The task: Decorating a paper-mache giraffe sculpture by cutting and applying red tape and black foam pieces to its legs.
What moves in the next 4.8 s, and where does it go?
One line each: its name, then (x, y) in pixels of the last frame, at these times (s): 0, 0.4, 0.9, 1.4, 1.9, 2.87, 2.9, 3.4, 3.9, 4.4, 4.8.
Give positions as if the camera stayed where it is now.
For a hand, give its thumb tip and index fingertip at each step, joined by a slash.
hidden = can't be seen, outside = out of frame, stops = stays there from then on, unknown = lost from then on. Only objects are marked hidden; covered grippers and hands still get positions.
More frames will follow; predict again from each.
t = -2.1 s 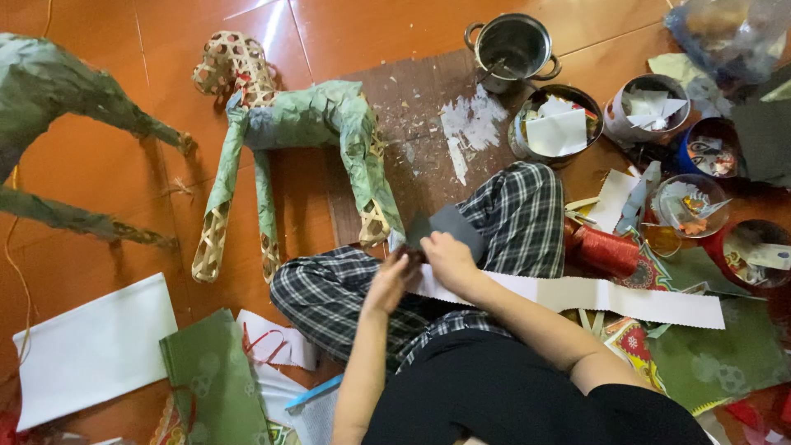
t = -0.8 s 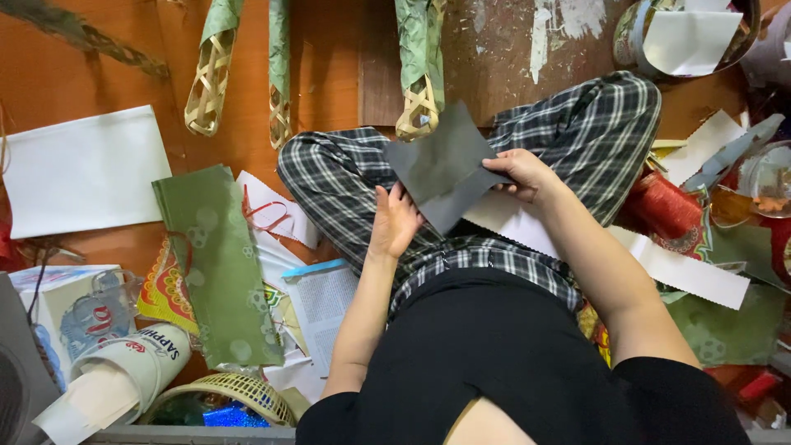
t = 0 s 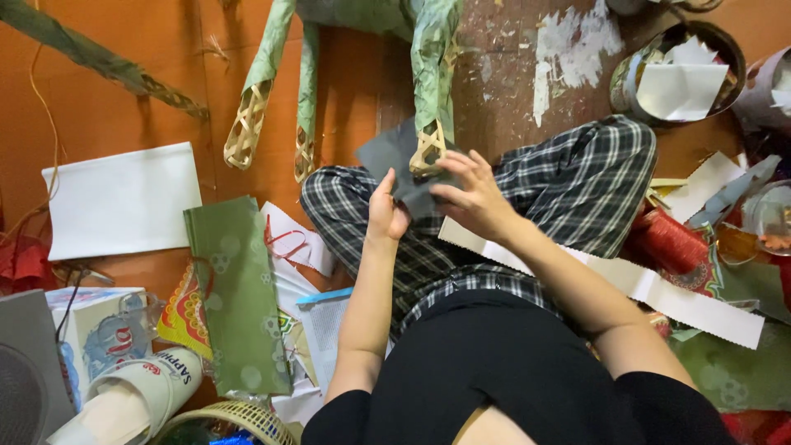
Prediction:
black square sheet: (402, 163) (405, 143) (421, 144) (432, 161) (434, 162) (431, 157) (430, 157) (427, 157) stops
small paper-mache giraffe: (371, 12) outside outside outside outside outside outside outside outside outside outside
left hand: (390, 165)/(409, 161) (417, 155)/(399, 144) (425, 135)/(407, 129) (434, 122)/(419, 110) (436, 118)/(429, 107) (439, 122)/(433, 110) (438, 122)/(433, 110) (425, 113)/(434, 113) (401, 106)/(436, 114) (413, 113)/(434, 115) (433, 125)/(431, 124)
right hand: (437, 206)/(429, 189) (432, 128)/(438, 131) (432, 129)/(439, 129) (431, 134)/(438, 134) (432, 133)/(437, 134) (441, 138)/(433, 135) (443, 136)/(439, 127) (427, 114)/(445, 89) (406, 109)/(430, 64) (397, 82)/(421, 38) (435, 103)/(449, 66)

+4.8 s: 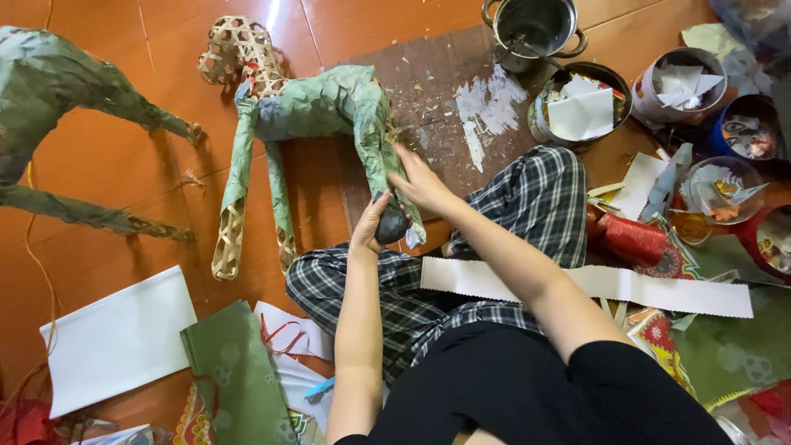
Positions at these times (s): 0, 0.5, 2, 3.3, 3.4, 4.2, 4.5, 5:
black square sheet: (391, 224) (393, 233) (383, 201) (389, 180) (389, 180) (389, 173) stops
small paper-mache giraffe: (315, 105) (319, 108) (314, 69) (320, 49) (320, 49) (321, 38) stops
red strip with white backing: (599, 283) (599, 283) (510, 110) (450, 114) (462, 108) (597, 118) (584, 124) (582, 127)
red strip with white backing: hidden hidden (543, 168) (473, 154) stops
left hand: (390, 192)/(389, 192) (386, 187)/(390, 188) (383, 210)/(389, 208) (387, 204)/(396, 193) stops
right hand: (387, 175)/(391, 142) (465, 281)/(459, 247) (502, 66)/(502, 71) (447, 92)/(445, 96) (455, 79)/(451, 77) (526, 7)/(534, 21) (492, 41)/(500, 37) (484, 53)/(492, 41)

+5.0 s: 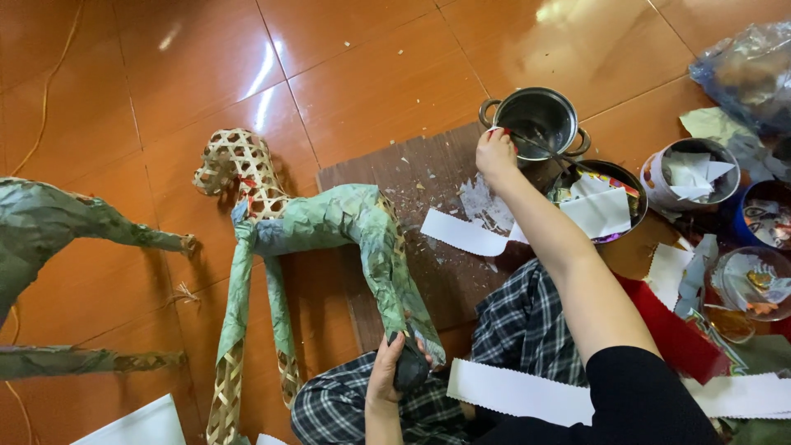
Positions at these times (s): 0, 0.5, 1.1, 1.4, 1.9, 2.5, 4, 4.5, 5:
black square sheet: (410, 368) (409, 399) (416, 444) outside outside outside hidden (435, 434) outside
small paper-mache giraffe: (319, 221) (312, 251) (326, 282) (323, 334) (323, 334) (323, 334) (325, 289) (332, 297) (320, 303)
red strip with white backing: (593, 214) (554, 221) (506, 315) (506, 338) (483, 331) (497, 323) (516, 298) (509, 292) (460, 317)
left hand: (400, 333)/(408, 311) (399, 329)/(406, 321) (366, 314)/(390, 299) (347, 381)/(384, 359) (384, 374)/(385, 367) (390, 362)/(393, 361) (430, 347)/(408, 333) (392, 359)/(412, 345) (413, 383)/(376, 360)
right hand: (485, 143)/(491, 131) (507, 162)/(496, 135) (404, 436)/(387, 400) (405, 408)/(389, 399) (446, 387)/(453, 428) (438, 362)/(442, 359) (433, 375)/(419, 369) (381, 355)/(406, 315) (399, 332)/(398, 334)

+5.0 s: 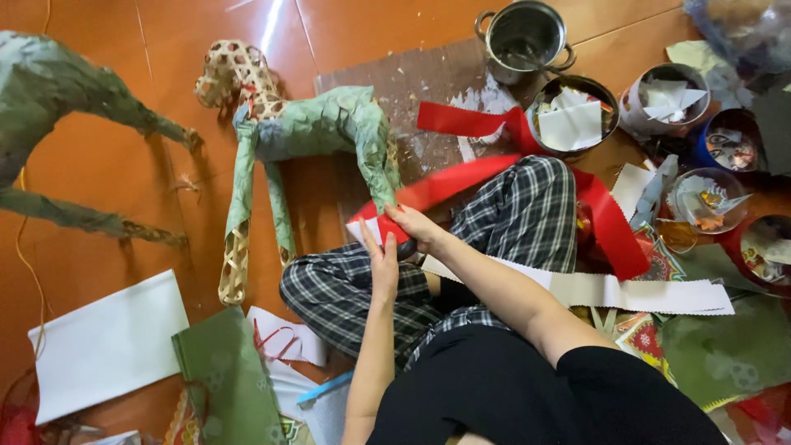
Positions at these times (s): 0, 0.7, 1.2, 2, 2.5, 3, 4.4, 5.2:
small paper-mache giraffe: (315, 125) (314, 136) (321, 136) (310, 142) (316, 145) (316, 129) (311, 128) (311, 144)
red strip with white backing: (439, 188) (431, 200) (312, 183) (432, 206) (460, 197) (429, 203) (411, 191) (404, 228)
left hand: (392, 232)/(361, 217) (376, 247)/(384, 245) (365, 199)/(360, 199) (409, 229)/(394, 223) (417, 237)/(390, 218) (414, 235)/(381, 210) (399, 214)/(384, 206) (418, 240)/(383, 219)
right hand: (384, 203)/(383, 212) (384, 212)/(390, 208) (374, 258)/(377, 233) (415, 212)/(418, 206) (415, 226)/(406, 220) (371, 213)/(386, 220) (447, 171)/(447, 171) (378, 212)/(393, 234)

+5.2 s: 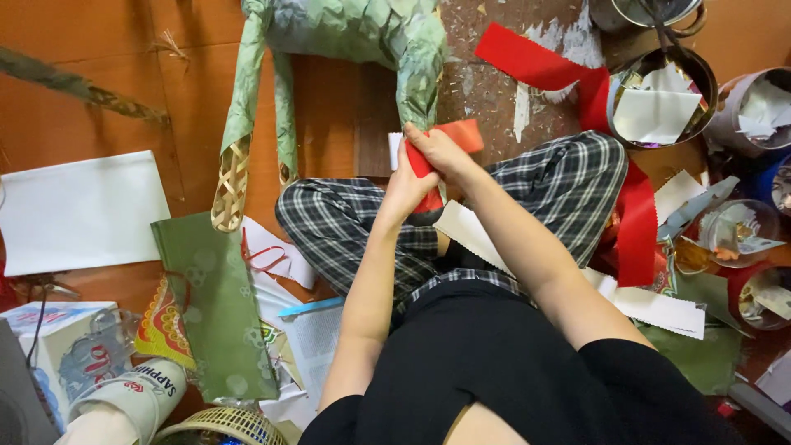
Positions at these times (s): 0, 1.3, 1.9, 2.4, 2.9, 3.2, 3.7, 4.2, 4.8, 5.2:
small paper-mache giraffe: (349, 22) (336, 17) (329, 23) (327, 19) (313, 20) (313, 27) (311, 32) (313, 21) (311, 33) (315, 30)
red strip with white backing: (433, 155) (420, 124) (407, 155) (403, 176) (397, 181) (393, 184) (395, 183) (399, 164) (408, 162) (412, 161)
thin glue stick: hidden hidden hidden hidden outside outside (574, 23) (483, 85) (413, 136) (409, 102)
left hand: (447, 176)/(410, 136) (423, 142)/(381, 112) (433, 151)/(381, 110) (387, 113)/(359, 77) (389, 114)/(370, 82) (389, 117)/(368, 85) (376, 106)/(367, 83) (370, 101)/(363, 75) (360, 101)/(362, 80) (363, 106)/(365, 82)
right hand: (406, 125)/(417, 155) (428, 131)/(424, 151) (388, 92)/(393, 103) (475, 72)/(481, 55) outside (620, 14)/(624, 18) (569, 76)/(574, 61) (492, 109)/(490, 94) (460, 153)/(439, 140) (458, 137)/(442, 118)

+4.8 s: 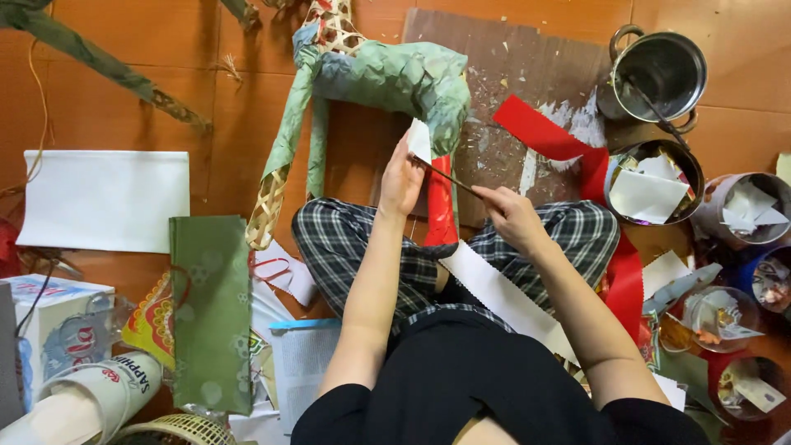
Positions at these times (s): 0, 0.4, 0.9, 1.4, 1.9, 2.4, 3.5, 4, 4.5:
small paper-mache giraffe: (381, 77) (383, 75) (386, 72) (388, 76) (402, 70) stops
red strip with white backing: (440, 201) (443, 202) (444, 199) (448, 201) (454, 189) (453, 185) (453, 172) stops
thin glue stick: (451, 179) (453, 150) (451, 143) (475, 182) (550, 135) (669, 109) stops
left hand: (409, 141)/(414, 123) (409, 145)/(415, 126) (409, 143)/(414, 122) (410, 142)/(416, 122) (396, 132)/(430, 118) (409, 133)/(440, 117) (461, 168)/(428, 146) (462, 159)/(434, 136) (463, 170)/(436, 149)
right hand: (489, 202)/(472, 188) (489, 188)/(478, 169) (488, 176)/(476, 164) (504, 220)/(493, 201) (619, 155)/(616, 139) (496, 139)/(496, 131) (465, 125)/(468, 134) (475, 123)/(477, 125) (446, 76)/(498, 48)

